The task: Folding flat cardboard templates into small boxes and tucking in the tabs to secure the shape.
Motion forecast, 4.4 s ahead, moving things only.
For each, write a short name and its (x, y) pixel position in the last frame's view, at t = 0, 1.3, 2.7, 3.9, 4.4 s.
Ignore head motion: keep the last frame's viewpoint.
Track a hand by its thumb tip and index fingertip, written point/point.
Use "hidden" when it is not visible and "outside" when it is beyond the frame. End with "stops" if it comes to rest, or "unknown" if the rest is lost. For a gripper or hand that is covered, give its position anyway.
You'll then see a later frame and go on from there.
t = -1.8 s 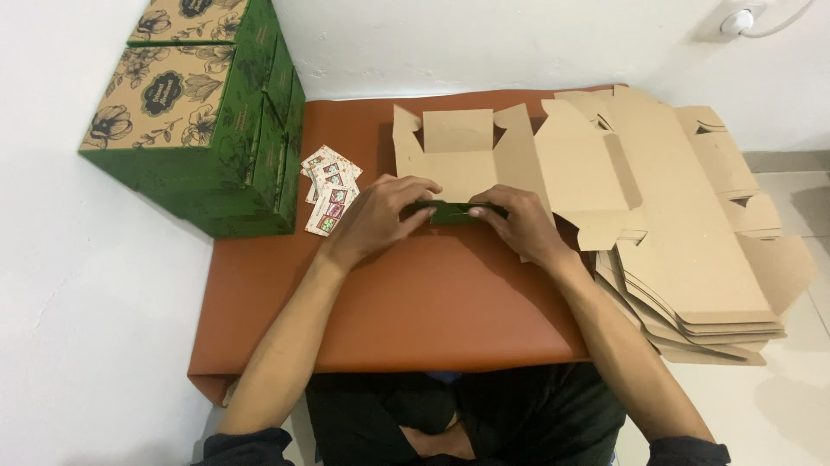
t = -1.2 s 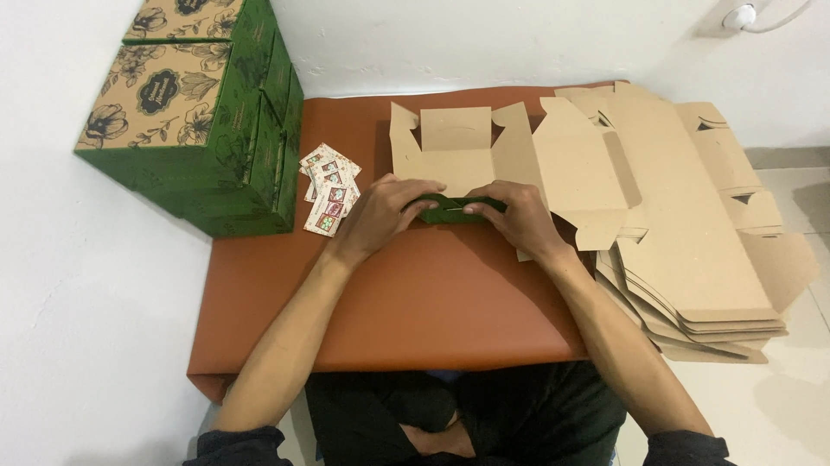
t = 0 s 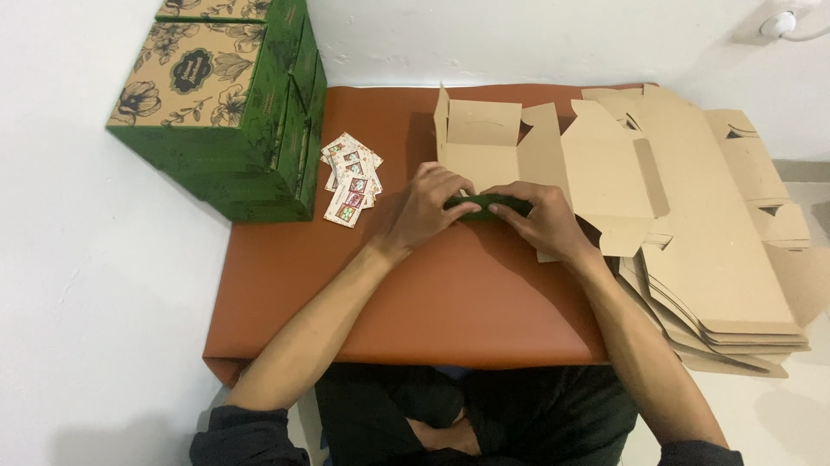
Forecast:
green and tan floral cardboard box: (506, 168) (509, 164) (491, 159) (484, 156) (480, 176)
left hand: (480, 201)/(475, 191) (471, 202)/(468, 189) (474, 205)/(471, 195) (491, 204)/(481, 197) (411, 154)/(429, 145)
right hand: (490, 207)/(485, 196) (538, 199)/(535, 191) (493, 207)/(507, 197) (491, 196)/(490, 192) (512, 196)/(533, 207)

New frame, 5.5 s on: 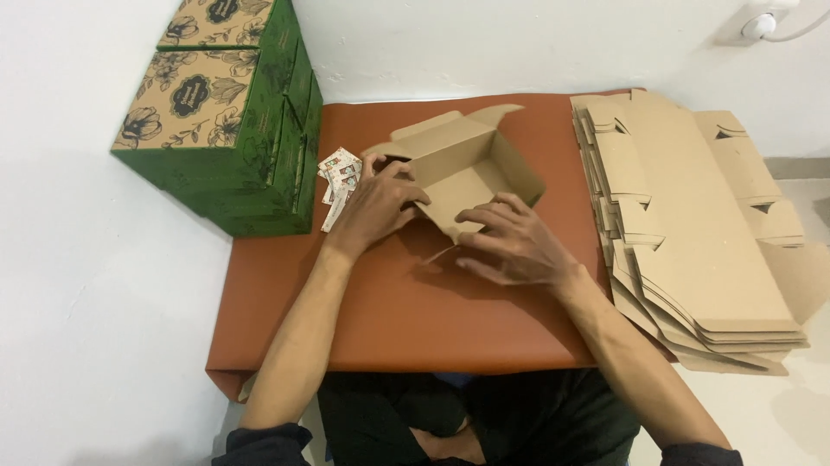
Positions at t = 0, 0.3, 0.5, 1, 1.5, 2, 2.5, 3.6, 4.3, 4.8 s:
green and tan floral cardboard box: (460, 184) (454, 175) (457, 170) (467, 171) (470, 169) (471, 169) (477, 170) (474, 170) stops
left hand: (415, 211)/(421, 203) (436, 211)/(431, 196) (448, 212)/(451, 188) (452, 223)/(461, 174) (458, 222)/(462, 170) (457, 217)/(468, 178) (413, 208)/(427, 218) (455, 198)/(464, 193) (457, 201)/(454, 202) (461, 200)/(453, 197)
right hand: (462, 258)/(453, 241) (469, 248)/(489, 233) (468, 239)/(477, 232) (498, 201)/(508, 196) (488, 205)/(494, 198) (478, 213)/(493, 202) (480, 205)/(490, 197) (480, 205)/(490, 198) stops

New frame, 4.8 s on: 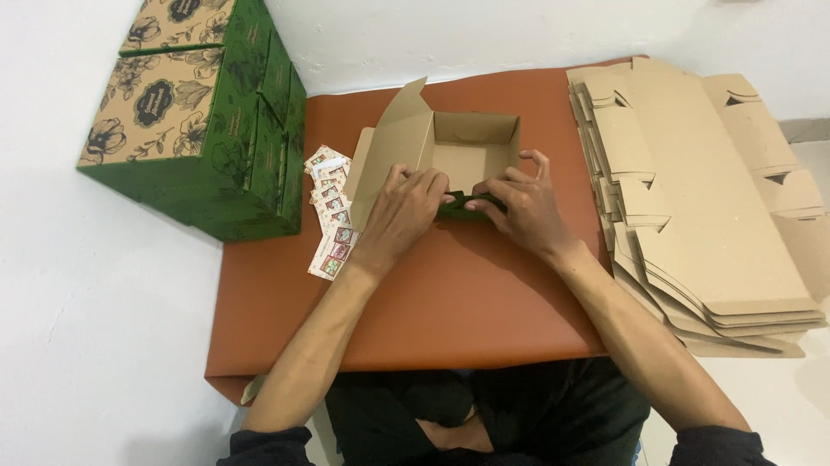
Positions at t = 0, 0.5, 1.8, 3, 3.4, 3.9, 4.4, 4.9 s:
green and tan floral cardboard box: (458, 162) (452, 162) (453, 162) (457, 176) (458, 187) stops
small printed paper card: (333, 252) (333, 252) (333, 252) (333, 252) (333, 252) (333, 252) (327, 264) (328, 236)
left hand: (449, 192)/(441, 189) (426, 204)/(432, 195) (441, 205)/(435, 199) (423, 203)/(437, 207) (386, 200)/(412, 192) (359, 199)/(355, 176) (356, 257)/(337, 204) (352, 204)/(352, 184)
right hand: (470, 200)/(477, 193) (463, 198)/(468, 195) (461, 205)/(472, 197) (507, 169)/(496, 165) (516, 157)/(516, 158) (499, 191)/(514, 205) (503, 184)/(512, 198) (501, 188)/(507, 193)

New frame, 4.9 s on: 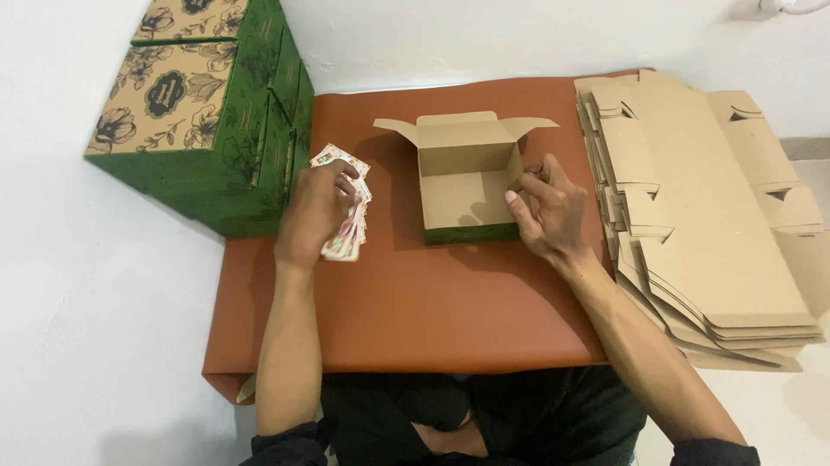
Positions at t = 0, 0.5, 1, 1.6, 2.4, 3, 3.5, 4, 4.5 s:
green and tan floral cardboard box: (469, 185) (470, 185) (470, 185) (470, 185) (469, 193) (475, 187) (483, 185) (486, 190) (479, 190)
small printed paper card: (342, 233) (448, 182) (472, 176) (468, 217) stops
left hand: (358, 203)/(359, 183) (419, 164)/(416, 152) (437, 179)/(439, 153) (418, 161)/(400, 121) (439, 180)/(421, 138) (396, 146)/(370, 117) (411, 169)/(416, 142) (422, 179)/(427, 134) (417, 178)/(424, 131)
right hand: (509, 192)/(514, 198) (477, 220)/(483, 201) (504, 171)/(509, 179) (533, 156)/(528, 132) (523, 164)/(533, 136) (536, 152)/(577, 126) (553, 163)/(565, 121) (543, 173)/(546, 125) (548, 169)/(541, 129)

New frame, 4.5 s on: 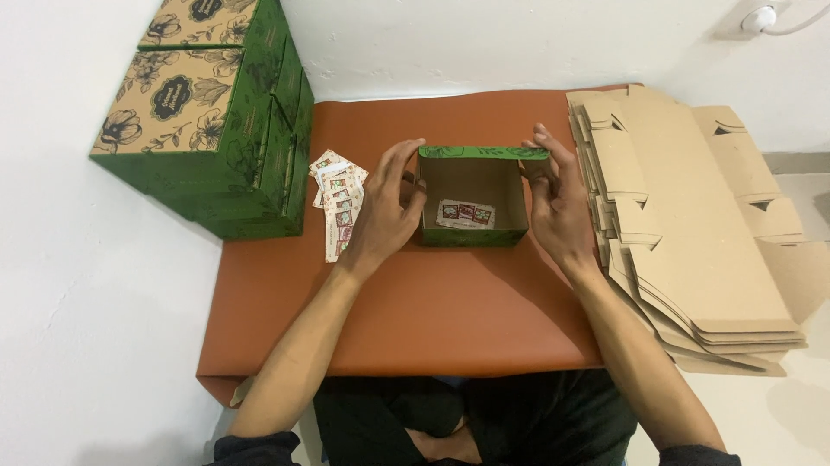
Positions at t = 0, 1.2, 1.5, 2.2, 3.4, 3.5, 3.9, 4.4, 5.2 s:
left hand: (416, 183)/(424, 137) (434, 194)/(427, 153) (436, 181)/(426, 148) (432, 225)/(429, 171) (456, 242)/(468, 199) (455, 236)/(468, 194) (456, 236)/(466, 195) (454, 248)/(463, 203) (450, 243)/(464, 210)
right hand: (542, 177)/(536, 138) (519, 193)/(512, 158) (521, 193)/(511, 156) (514, 210)/(503, 171) (484, 216)/(475, 198) (485, 214)/(476, 198) (485, 211)/(477, 198) (479, 228)/(476, 205) (473, 223)/(465, 211)

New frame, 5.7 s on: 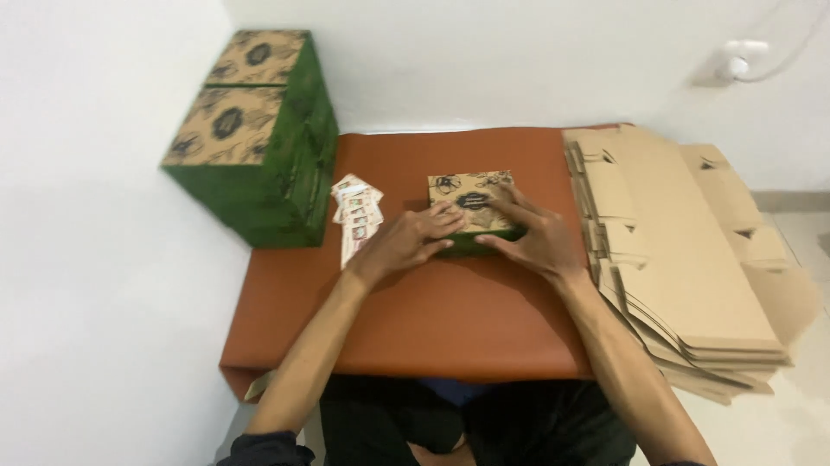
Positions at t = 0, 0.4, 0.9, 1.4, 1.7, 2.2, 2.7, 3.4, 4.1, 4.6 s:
green and tan floral cardboard box: (472, 211) (394, 259) (263, 284) (258, 272) stops
flat cardboard box template: (680, 238) (680, 238) (680, 238) (680, 238) (680, 238) (680, 238) (681, 237) (663, 233) (499, 208) (472, 213)
left hand: (454, 245)/(471, 224) (390, 327)/(412, 305) (285, 338)/(285, 315) (289, 313)/(288, 291) (292, 320)/(279, 296) (441, 265)/(443, 249) (472, 230)/(476, 220) (466, 216)/(471, 213) (432, 172)/(446, 181) (445, 212)/(432, 191)
right hand: (480, 240)/(490, 205) (422, 298)/(410, 263) (299, 296)/(288, 286) (308, 282)/(280, 264) (335, 294)/(310, 261) (602, 238)/(614, 226) (638, 227)/(629, 225) (702, 173)/(684, 174) (484, 180)/(476, 167) (515, 198)/(518, 176)

